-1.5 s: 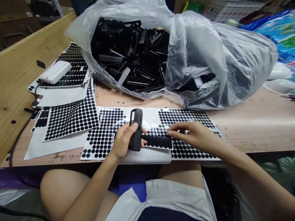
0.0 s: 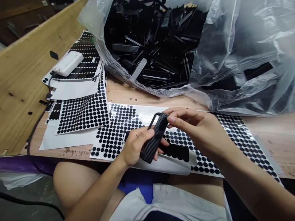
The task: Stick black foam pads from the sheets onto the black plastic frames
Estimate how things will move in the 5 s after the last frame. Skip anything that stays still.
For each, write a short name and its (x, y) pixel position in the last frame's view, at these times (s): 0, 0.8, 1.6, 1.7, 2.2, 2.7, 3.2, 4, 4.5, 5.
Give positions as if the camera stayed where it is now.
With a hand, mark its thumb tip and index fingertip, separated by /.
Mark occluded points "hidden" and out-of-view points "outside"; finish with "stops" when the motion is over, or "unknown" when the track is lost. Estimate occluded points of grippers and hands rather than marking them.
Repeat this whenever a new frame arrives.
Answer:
black plastic frame: (154, 137) (154, 137) (135, 127) (134, 129) (141, 127) (138, 122) (137, 125) (138, 124) (142, 124) (145, 125)
black plastic frame: hidden hidden (160, 111) (163, 121) (151, 140) (151, 134) (150, 133) (150, 133) (155, 134) (154, 139)
left hand: (156, 128)/(162, 140) (162, 131)/(163, 136) (134, 127)/(142, 112) (126, 124)/(142, 113) (159, 133)/(153, 130) (151, 120)/(151, 127) (150, 121)/(150, 118) (148, 122)/(149, 115) (154, 124)/(153, 123) (154, 125)/(153, 127)
right hand: (166, 119)/(167, 122) (164, 118)/(163, 104) (165, 107)/(157, 112) (170, 117)/(162, 123) (160, 98)/(160, 104) (180, 117)/(181, 120) (154, 135)/(158, 138) (149, 134)/(158, 138) (177, 135)/(177, 135) (184, 123)/(183, 127)

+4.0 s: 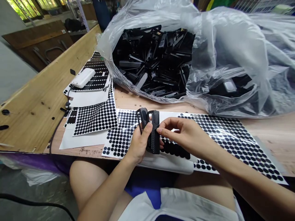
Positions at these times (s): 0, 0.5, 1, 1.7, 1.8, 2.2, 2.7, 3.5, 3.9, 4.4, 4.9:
black plastic frame: (143, 125) (147, 124) (150, 125) (149, 125) (149, 125) (149, 125) (147, 126) (137, 126) (138, 126) (141, 125) (140, 124)
black plastic frame: (154, 132) (158, 132) (157, 136) (157, 135) (157, 136) (156, 137) (156, 136) (147, 130) (146, 131) (149, 130) (147, 129)
black plastic frame: hidden hidden hidden hidden hidden hidden hidden (173, 96) (153, 134) (154, 134) (152, 133)
oval black foam pad: hidden hidden (173, 125) (164, 123) (164, 123) (164, 124) (162, 123) hidden hidden hidden hidden
left hand: (152, 122)/(153, 118) (157, 123)/(156, 124) (157, 124)/(157, 128) (154, 123)/(157, 127) (155, 123)/(157, 127) (155, 124)/(156, 128) (162, 130)/(155, 127) (144, 120)/(148, 123) (143, 121)/(149, 119) (154, 125)/(152, 123) (149, 122)/(152, 125)
right hand: (153, 130)/(161, 134) (178, 133)/(179, 134) (180, 120)/(181, 124) (166, 119)/(168, 122) (165, 119)/(168, 123) (168, 121)/(168, 122) (165, 107)/(163, 101) (175, 93)/(169, 100) (155, 136)/(156, 114) (184, 115)/(185, 118) (177, 113)/(180, 117)

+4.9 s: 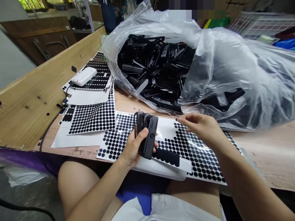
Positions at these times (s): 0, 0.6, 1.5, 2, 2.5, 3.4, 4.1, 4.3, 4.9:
left hand: (148, 127)/(150, 129) (148, 127)/(149, 128) (151, 126)/(152, 129) (150, 127)/(154, 132) (150, 127)/(155, 133) (149, 128)/(154, 133) (149, 127)/(152, 132) (149, 128)/(151, 132) (145, 125)/(150, 128)
right hand: (174, 119)/(177, 124) (151, 136)/(156, 139) (179, 156)/(181, 160) (164, 123)/(167, 127) (160, 123)/(163, 127) (157, 124)/(161, 127) (156, 123)/(160, 126) (158, 123)/(159, 125) (168, 106)/(170, 105)

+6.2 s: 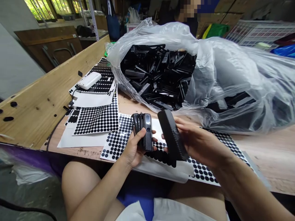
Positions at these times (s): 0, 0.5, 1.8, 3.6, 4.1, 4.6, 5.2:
black plastic frame: (136, 128) (140, 127) (138, 127) (270, 188) hidden hidden hidden
black plastic frame: (142, 130) (145, 129) (144, 129) (284, 195) hidden hidden hidden
black plastic frame: (148, 132) (150, 130) (149, 132) outside hidden hidden hidden
black plastic frame: (173, 136) (154, 143) (155, 135) outside hidden hidden hidden
left hand: (146, 127)/(147, 127) (149, 128)/(149, 128) (155, 132)/(149, 128) (163, 132)/(156, 121) (167, 137)/(161, 134) (162, 140)/(160, 140) (158, 137)/(157, 135)
right hand: (171, 126)/(161, 121) (159, 139)/(155, 133) (163, 133)/(166, 138) outside/(250, 171) (264, 205)/(241, 197) (157, 88)/(159, 84) (168, 103)/(166, 98)

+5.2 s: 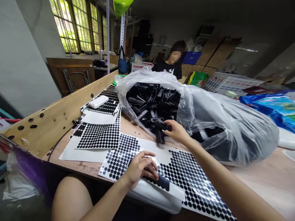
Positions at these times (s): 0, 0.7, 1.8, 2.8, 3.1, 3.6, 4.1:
black plastic frame: (162, 126) (163, 152) (154, 157) (153, 157) (152, 157) (145, 152) (148, 152)
black plastic frame: hidden hidden hidden hidden hidden (169, 144) (158, 159)
left hand: (155, 156)/(154, 156) (144, 144)/(155, 150) (160, 160)/(155, 152) (160, 160)/(155, 153) (158, 159)/(153, 155) (148, 148)/(146, 151) (156, 157)/(151, 148)
right hand: (164, 128)/(162, 124) (169, 153)/(160, 146) (156, 153)/(160, 157) (153, 154)/(157, 151) (161, 137)/(162, 135) (174, 140)/(170, 144) (159, 147)/(157, 144)

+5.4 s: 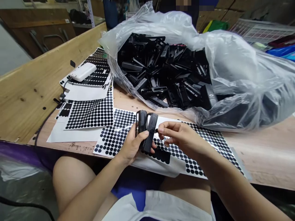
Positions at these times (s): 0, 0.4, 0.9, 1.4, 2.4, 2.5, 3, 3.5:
oval black foam pad: hidden hidden hidden (172, 153) (160, 127) stops
right hand: (159, 129)/(161, 133) (151, 130)/(155, 134) (152, 127)/(156, 125) (175, 148)/(176, 152) (162, 124)/(163, 128) (162, 124)/(163, 129) (161, 123)/(164, 128) (158, 123)/(158, 111)

